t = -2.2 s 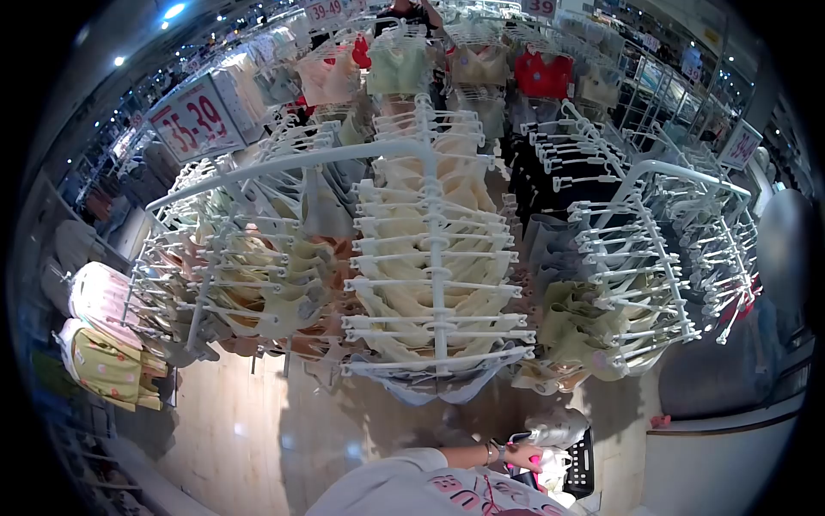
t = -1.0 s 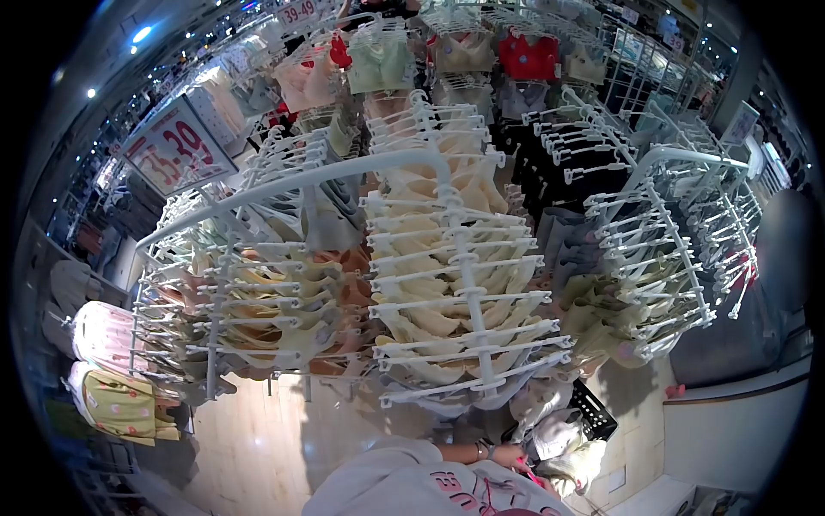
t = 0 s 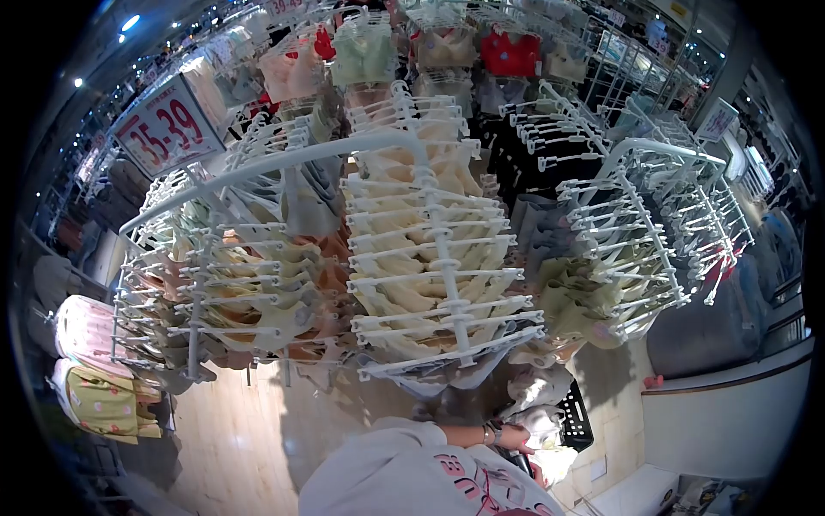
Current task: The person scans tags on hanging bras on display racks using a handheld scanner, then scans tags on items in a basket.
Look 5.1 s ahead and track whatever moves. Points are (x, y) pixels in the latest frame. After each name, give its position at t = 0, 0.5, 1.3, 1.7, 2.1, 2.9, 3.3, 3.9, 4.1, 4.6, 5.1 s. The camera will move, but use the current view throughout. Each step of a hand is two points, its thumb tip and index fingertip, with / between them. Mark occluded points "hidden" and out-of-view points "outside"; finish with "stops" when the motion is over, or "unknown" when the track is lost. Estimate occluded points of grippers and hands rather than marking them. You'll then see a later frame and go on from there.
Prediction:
black handheld barcode scanner: hidden hidden (499, 431) (498, 429) (492, 430) (478, 431) (472, 435) (490, 463) (500, 428) (530, 387) (483, 383)
black shopping basket cart with pink handle: (552, 426) (550, 434) (549, 452) (547, 452) (545, 452) (532, 451) (528, 452) (536, 457) stops
light blue bra on a hanger: (451, 375) (451, 375) (451, 375) (451, 375) (451, 375) (451, 375) (451, 375) (451, 375) (432, 378) (437, 382) (428, 367)
left hand: (531, 454)/(518, 442) (531, 460)/(520, 450) (526, 479)/(520, 467) (525, 476)/(518, 465) (520, 478)/(513, 467) (506, 481)/(502, 471) (503, 483)/(499, 472) (479, 396)/(481, 391) (450, 394)/(454, 393) (415, 389)/(414, 372) (427, 375)/(423, 367)

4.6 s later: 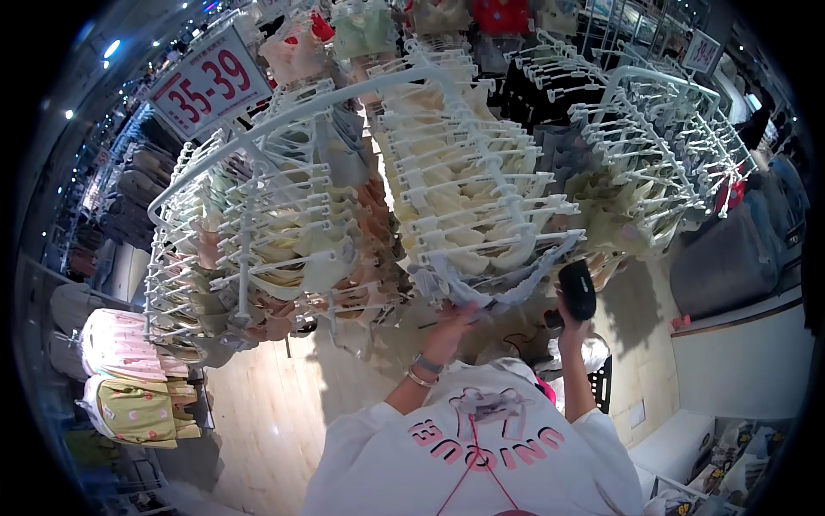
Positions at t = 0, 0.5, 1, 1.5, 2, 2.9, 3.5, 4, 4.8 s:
black handheld barcode scanner: (576, 290) (533, 291) (523, 293) (524, 293) (554, 300) (571, 306) (576, 313) (559, 319) (579, 329)
light blue bra on a hanger: (490, 293) (477, 283) (476, 285) (476, 291) (491, 295) (525, 283) (530, 289) (523, 293) (516, 291)
left hand: (469, 305)/(464, 292) (478, 290)/(471, 288) (462, 285)/(457, 281) (456, 291)/(455, 291) (527, 332)/(524, 304) (518, 280)/(528, 269) (531, 295)/(534, 287) (541, 302)/(529, 277) (538, 293)/(535, 280)
right hand: (557, 301)/(566, 291) (516, 311)/(540, 273) (507, 311)/(537, 270) (507, 311)/(536, 274) (538, 314)/(545, 304) (560, 312)/(559, 305) (562, 322)/(568, 310) (540, 337)/(553, 317) (574, 349)/(583, 338)

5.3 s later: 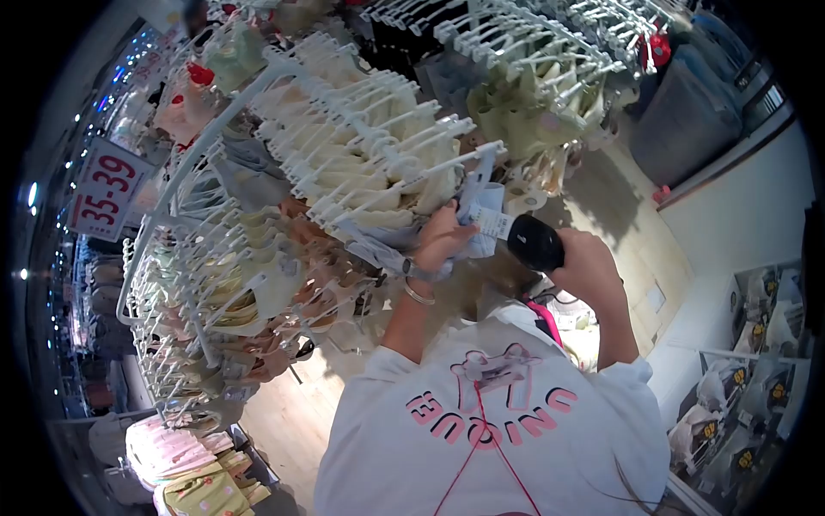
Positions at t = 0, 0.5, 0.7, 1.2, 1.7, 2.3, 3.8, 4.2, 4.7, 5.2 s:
black handheld barcode scanner: (535, 244) (511, 258) (499, 255) (510, 243) (515, 239) (512, 238) (519, 228) (524, 233) (521, 250) (479, 279)
light blue bra on a hanger: (449, 232) (419, 238) (417, 241) (396, 254) (431, 248) (426, 258) (436, 244) (434, 248) (420, 251) (418, 251)
left hand: (477, 228)/(459, 213) (472, 239)/(464, 231) (468, 238)/(468, 229) (453, 247)/(441, 231) (406, 270)/(373, 258) (409, 280)/(405, 266) (408, 272)/(409, 272) (404, 274)/(405, 275) (408, 278)/(404, 269) (370, 298)/(363, 289)
right hand: (551, 266)/(550, 248) (507, 287)/(509, 266) (492, 283)/(494, 261) (496, 260)/(501, 249) (504, 255)/(505, 245) (498, 252)/(497, 238) (506, 244)/(509, 231) (510, 248)/(515, 237) (503, 268)/(509, 259) (468, 305)/(469, 293)

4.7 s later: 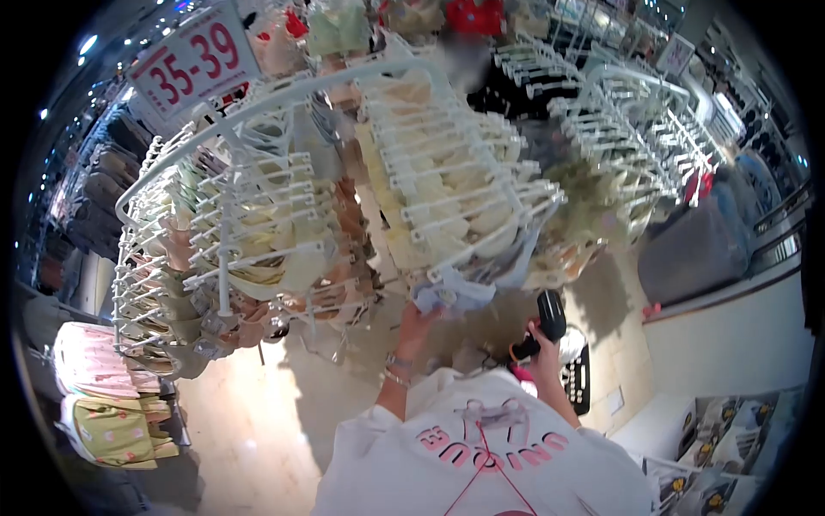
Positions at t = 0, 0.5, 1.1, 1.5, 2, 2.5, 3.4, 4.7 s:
black handheld barcode scanner: (550, 316) (505, 329) (375, 284) (377, 293) (433, 330) (433, 331) (440, 328) (456, 325)
pale green bra on a hanger: (302, 268) (302, 268) (304, 266) (305, 269) (304, 276) (305, 288) stops
left hand: (440, 306)/(437, 296) (391, 311)/(386, 300) (332, 268)/(327, 258) (334, 275)/(331, 266) (330, 288)/(330, 284) (294, 317)/(309, 285) (296, 299)/(302, 280) (306, 314)/(313, 298)
right hand: (530, 327)/(537, 321) (488, 350)/(490, 340) (374, 308)/(380, 307) (375, 316)/(382, 316) (430, 350)/(438, 350) (432, 353)/(439, 354) (436, 351)/(443, 351) (458, 349)/(460, 344)

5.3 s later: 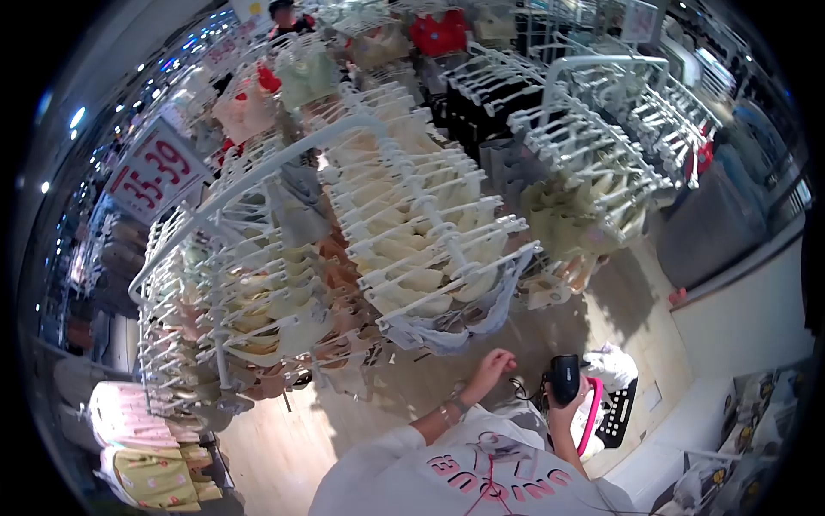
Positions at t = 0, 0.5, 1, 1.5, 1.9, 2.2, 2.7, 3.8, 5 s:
black handheld barcode scanner: (565, 379) (592, 418) (600, 410) (589, 428) (581, 449) (597, 452) (623, 442) (601, 436) (595, 398)
black shopping basket cart with pink handle: (606, 397) (606, 397) (625, 397) (621, 385) (610, 382) (615, 378) (620, 360) (601, 368) (599, 344)
left hand: (507, 355)/(511, 358) (580, 391)/(593, 379) (602, 394)/(612, 391) (590, 412)/(597, 407) (585, 430)/(592, 423) (591, 432)/(596, 425) (606, 429)/(611, 420) (590, 428)/(594, 421) (583, 387)/(584, 381)
right hand: (546, 387)/(577, 374) (578, 415)/(603, 418) (587, 414)/(608, 409) (584, 430)/(603, 418) (584, 452)/(591, 445) (601, 453)/(605, 445) (629, 447)/(631, 435) (603, 439)/(608, 429) (594, 407)/(604, 397)

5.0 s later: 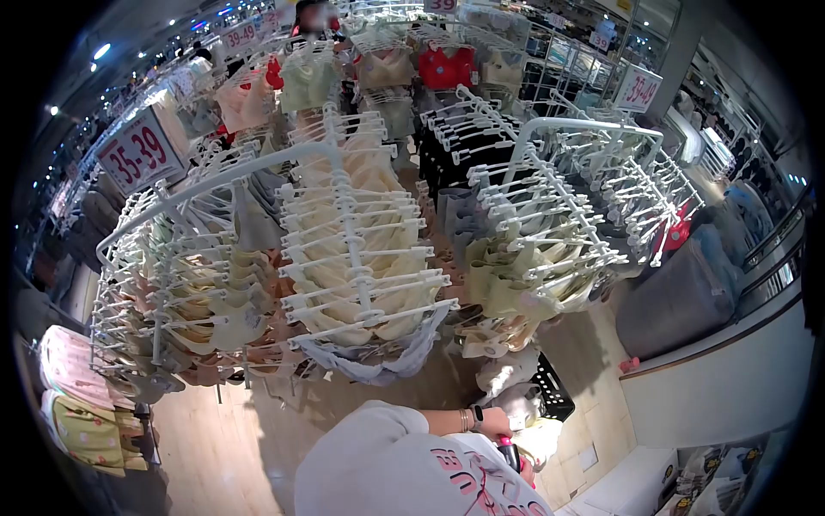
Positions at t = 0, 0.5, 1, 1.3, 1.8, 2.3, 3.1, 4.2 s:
black handheld barcode scanner: (509, 455) (505, 448) (501, 445) (506, 448) (496, 431) (480, 404) (476, 361) (456, 344)
left hand: (498, 442)/(501, 437) (496, 431)/(501, 428) (496, 429)/(508, 421) (498, 428)/(510, 419) (458, 397)/(460, 389) (393, 366)/(406, 361) (395, 349)/(408, 347) (396, 346)/(406, 341)
right hand: (507, 463)/(519, 455) (501, 456)/(517, 448) (508, 452)/(517, 443) (514, 452)/(518, 442) (498, 440)/(502, 426) (480, 418)/(487, 406) (470, 376)/(477, 360) (456, 358)/(459, 350)

